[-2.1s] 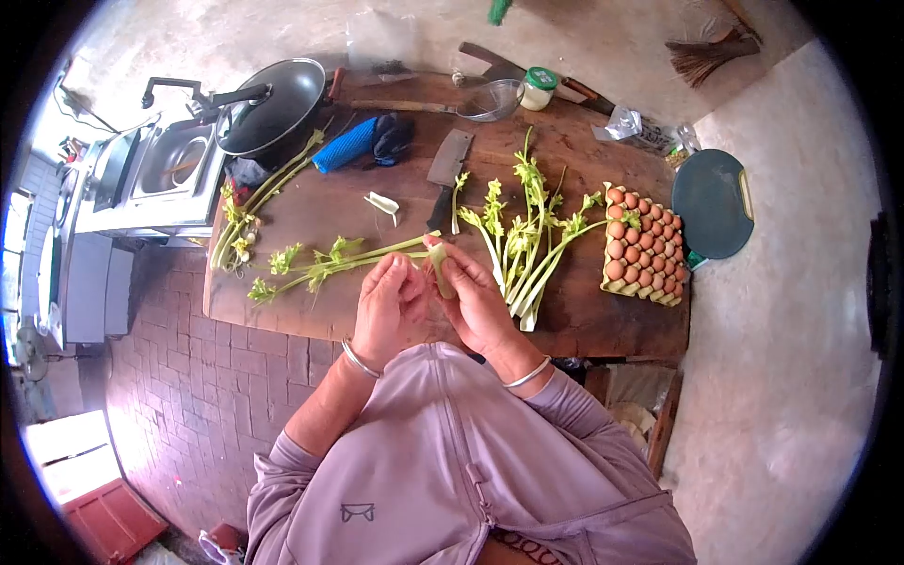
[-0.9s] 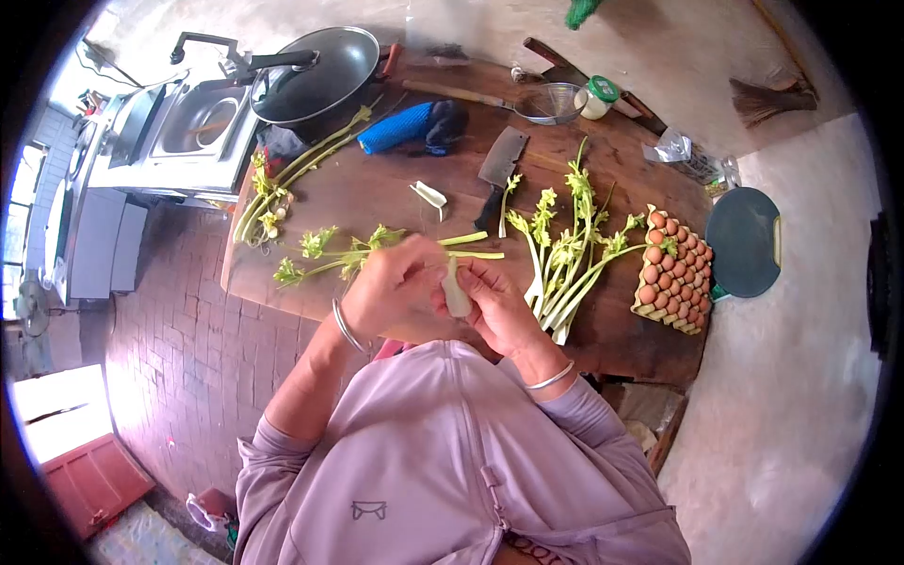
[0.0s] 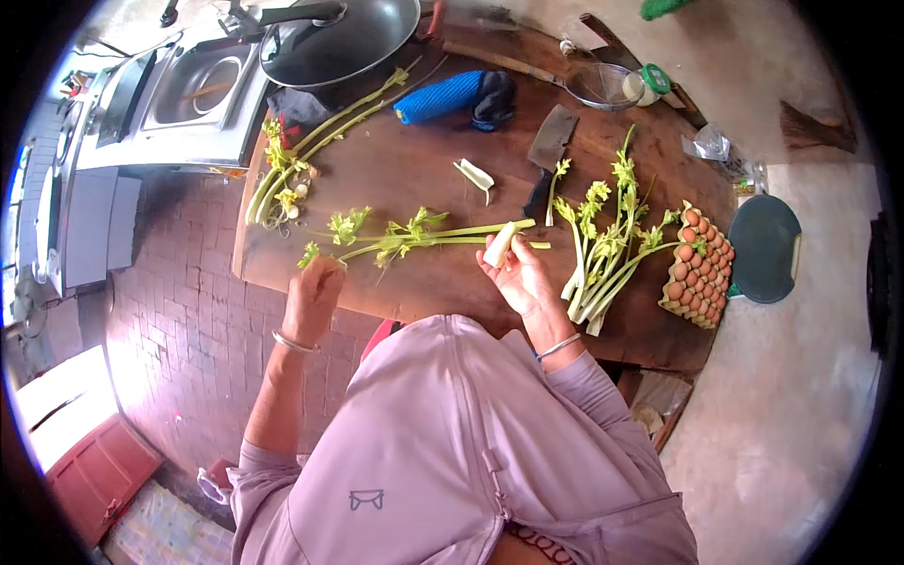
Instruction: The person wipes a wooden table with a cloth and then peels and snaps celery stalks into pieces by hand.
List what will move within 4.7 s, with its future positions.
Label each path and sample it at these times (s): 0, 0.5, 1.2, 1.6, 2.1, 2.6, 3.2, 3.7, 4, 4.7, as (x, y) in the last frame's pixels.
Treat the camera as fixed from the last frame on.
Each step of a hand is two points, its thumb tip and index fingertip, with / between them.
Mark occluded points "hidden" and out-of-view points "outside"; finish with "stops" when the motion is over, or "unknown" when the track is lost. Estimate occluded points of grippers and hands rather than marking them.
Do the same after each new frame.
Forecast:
short pale celery piece: (499, 244) (441, 248) (451, 262) (512, 245) (491, 277) (491, 272) (495, 274) (501, 252) stops
left hand: (340, 276)/(342, 274) (419, 274)/(421, 269) (436, 277)/(435, 276) (329, 269)/(332, 272) (262, 220)/(261, 210) (244, 209)/(255, 188) (239, 200)/(241, 188) (321, 260)/(326, 251) (380, 318)/(381, 309) (436, 354)/(437, 342)
right hand: (519, 236)/(510, 232) (459, 248)/(457, 242) (454, 271)/(458, 257) (519, 245)/(521, 237) (496, 274)/(498, 268) (496, 271)/(498, 266) (499, 273)/(501, 267) (510, 268)/(518, 260) (598, 316)/(607, 316) (628, 309)/(615, 306)

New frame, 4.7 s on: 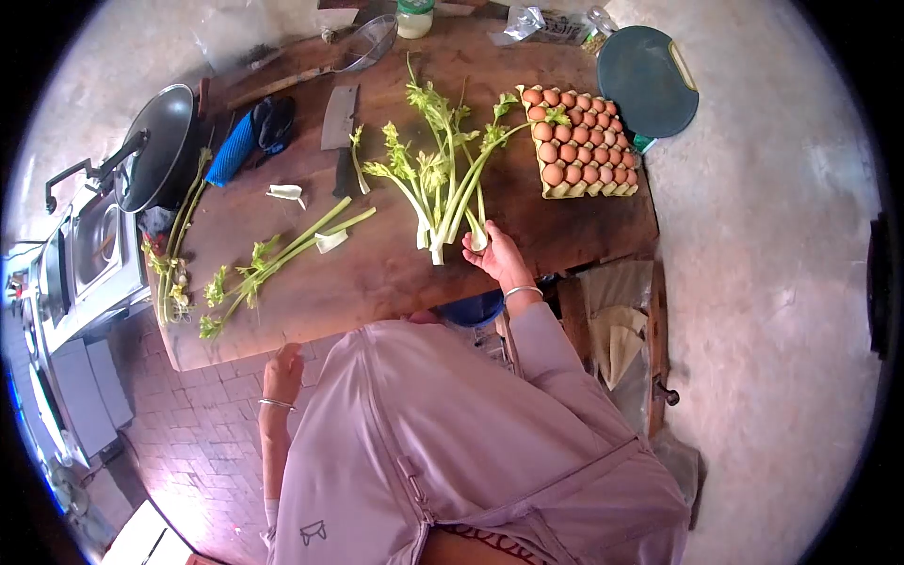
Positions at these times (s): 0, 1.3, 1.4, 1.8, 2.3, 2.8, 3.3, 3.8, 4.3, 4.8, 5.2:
thin leafy celery stalk: hidden (382, 272) (329, 275) (285, 307) (324, 230) (321, 239) (308, 279) (299, 279) (290, 279) stops
left hand: (298, 357)/(297, 347) (342, 295)/(347, 272) (334, 305)/(338, 284) (297, 286)/(294, 267) (278, 253)/(293, 242) (287, 245)/(304, 250) (153, 273)/(156, 266) (173, 252)/(170, 240) (370, 256)/(380, 216) (344, 262)/(340, 254) (344, 298)/(340, 287)
right hand: (488, 221)/(474, 226) (394, 294)/(380, 318) (384, 289)/(374, 309) (350, 268)/(336, 245) (305, 263)/(298, 236) (322, 289)/(318, 281) (369, 292)/(362, 278) (431, 242)/(424, 222) (383, 248)/(382, 243) (352, 239)/(336, 237) (345, 266)/(334, 267)

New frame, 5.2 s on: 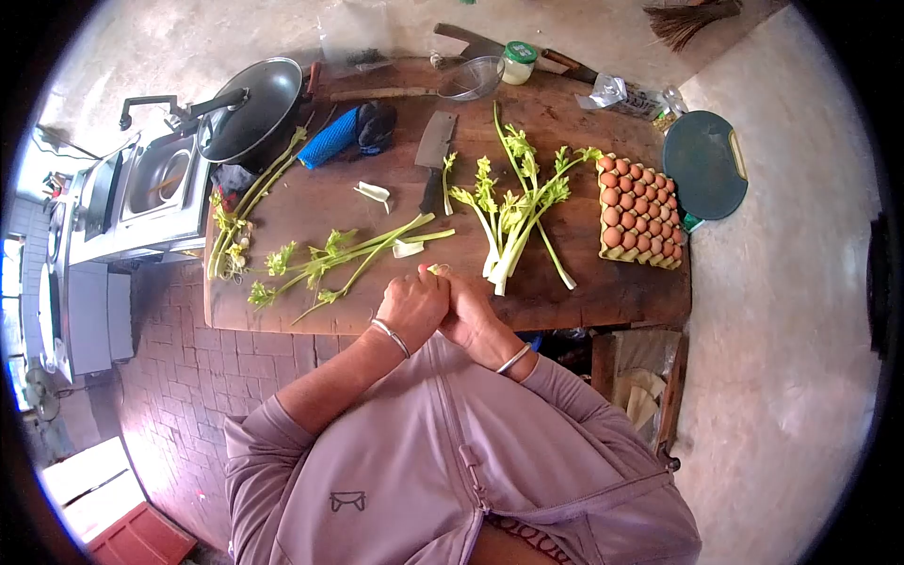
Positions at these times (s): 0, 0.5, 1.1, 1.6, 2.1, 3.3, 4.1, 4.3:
short pale celery piece: (436, 268) (428, 285) (451, 236) (440, 273) (418, 265) stops
long green celery stalk: (538, 226) (538, 226) (538, 226) (538, 226) (538, 226) (538, 226) (559, 214) (561, 214)
left hand: (433, 296)/(431, 286) (428, 312)/(425, 308) (353, 309)/(355, 305) (205, 248)/(208, 243) (247, 281)/(247, 275) (343, 347)/(344, 341) (346, 338)/(348, 331) (351, 329)/(355, 321)
right hand: (436, 270)/(426, 268) (429, 274)/(416, 278) (455, 220)/(448, 219) (437, 263)/(431, 261) (408, 265)/(412, 258) (557, 268)/(552, 265) (587, 253)/(590, 254) (604, 259)/(606, 259)

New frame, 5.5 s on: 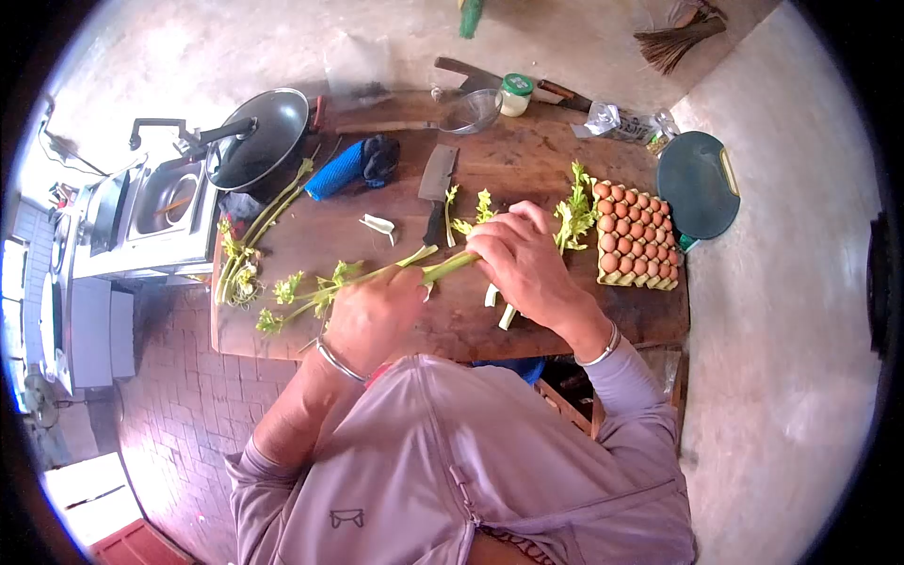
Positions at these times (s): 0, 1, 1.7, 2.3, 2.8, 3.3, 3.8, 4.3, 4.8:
long green celery stalk: (449, 264) (356, 275) (256, 263) (323, 274) (356, 292) stops
short pale celery piece: hidden hidden hidden (514, 283) (480, 271) (460, 256) (451, 283) (445, 285) (430, 268)
left hand: (418, 298)/(415, 279) (326, 239)/(353, 240) (153, 242)/(166, 239) (340, 257)/(341, 246) (468, 273)/(482, 235) (449, 282)/(447, 278) (445, 305)/(442, 300) (420, 312)/(426, 305) (385, 281)/(386, 299)
right hand: (480, 259)/(479, 250) (385, 290)/(362, 247) (443, 309)/(428, 289) (521, 292)/(515, 268) (491, 281)/(480, 254) (463, 258)/(448, 243) (456, 266)/(439, 262) (447, 255)/(435, 254) (434, 235)/(422, 229)

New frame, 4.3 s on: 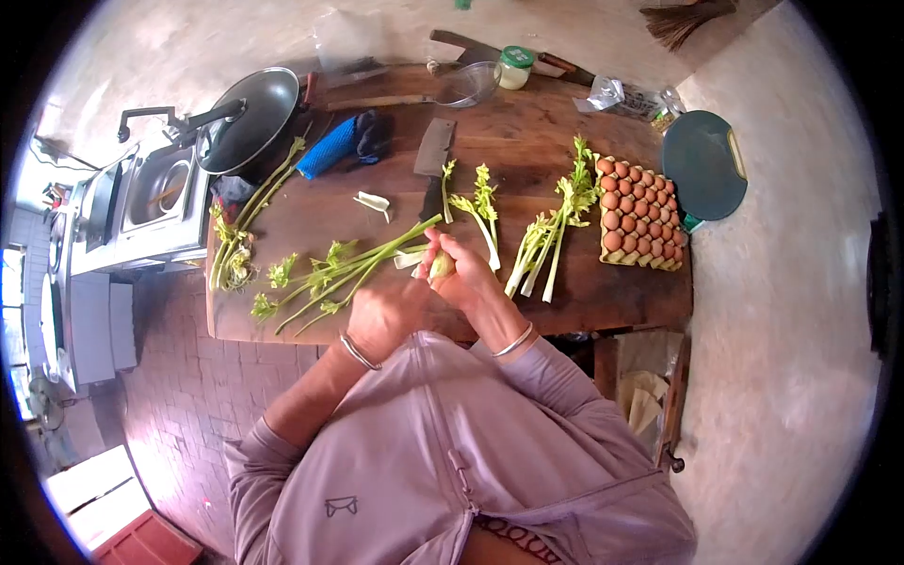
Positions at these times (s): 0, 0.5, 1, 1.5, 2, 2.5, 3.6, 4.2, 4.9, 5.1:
short pale celery piece: (441, 266) (429, 247) (459, 240) (466, 265) (424, 263) hidden (389, 226) stops
long pale curved celery stalk: (558, 250) (558, 250) (558, 250) (558, 250) (558, 250) (558, 250) (570, 205) (566, 198) (543, 187) (564, 193)
leafy celery stalk: hidden hidden hidden hidden hidden hidden (554, 209) (537, 201) (537, 191) (502, 206)
left hand: (414, 295)/(420, 288) (376, 264)/(378, 283) (208, 242)/(217, 252) (201, 241)/(202, 245) (321, 267)/(329, 253) (389, 261)/(387, 261) (400, 324)/(400, 315) (381, 324)/(381, 317) (387, 324)/(390, 319) (386, 327)/(390, 321)
right hand: (443, 234)/(429, 233) (428, 214)/(415, 207) (449, 210)/(432, 204) (453, 235)/(439, 229) (416, 236)/(399, 227) (492, 294)/(490, 290) (550, 261)/(553, 254) (550, 256)/(546, 257) (572, 250)/(591, 223) (594, 248)/(599, 233)

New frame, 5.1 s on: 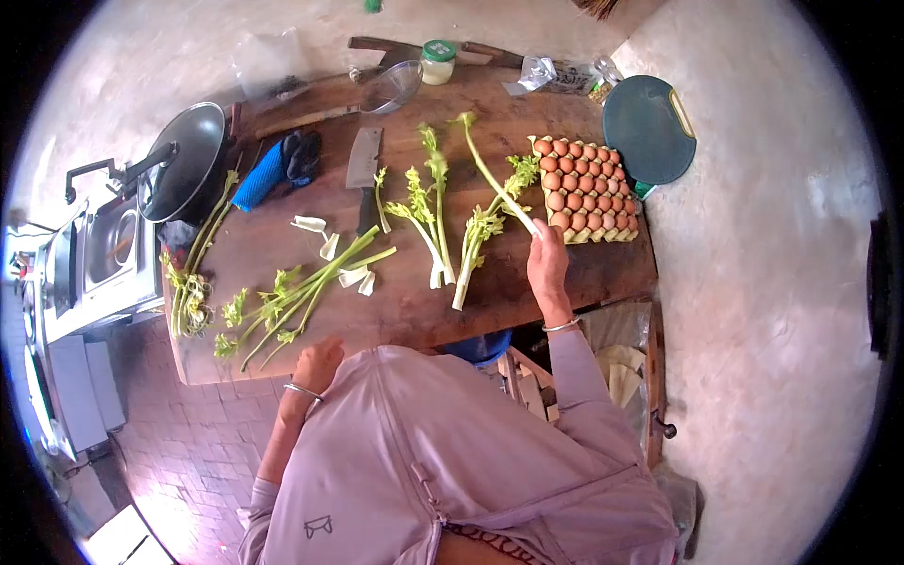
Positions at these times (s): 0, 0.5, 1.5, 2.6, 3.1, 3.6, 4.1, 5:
long pale curved celery stalk: (497, 184) (298, 291) (327, 281) (317, 284) (294, 275) (309, 358) (320, 356) (320, 331)
left hand: (338, 351)/(341, 343) (339, 308)/(356, 270) (331, 318)/(301, 275) (306, 302)/(299, 290) (281, 273)/(288, 262) (255, 276)/(291, 267) (266, 282)/(287, 284) (234, 277)/(244, 285)
right hand: (535, 236)/(538, 220) (428, 306)/(404, 304) (328, 308)/(317, 259) (334, 333)/(313, 299) (318, 318)/(302, 287) (315, 308)/(294, 276) (301, 317)/(284, 295) (320, 335)/(299, 317)

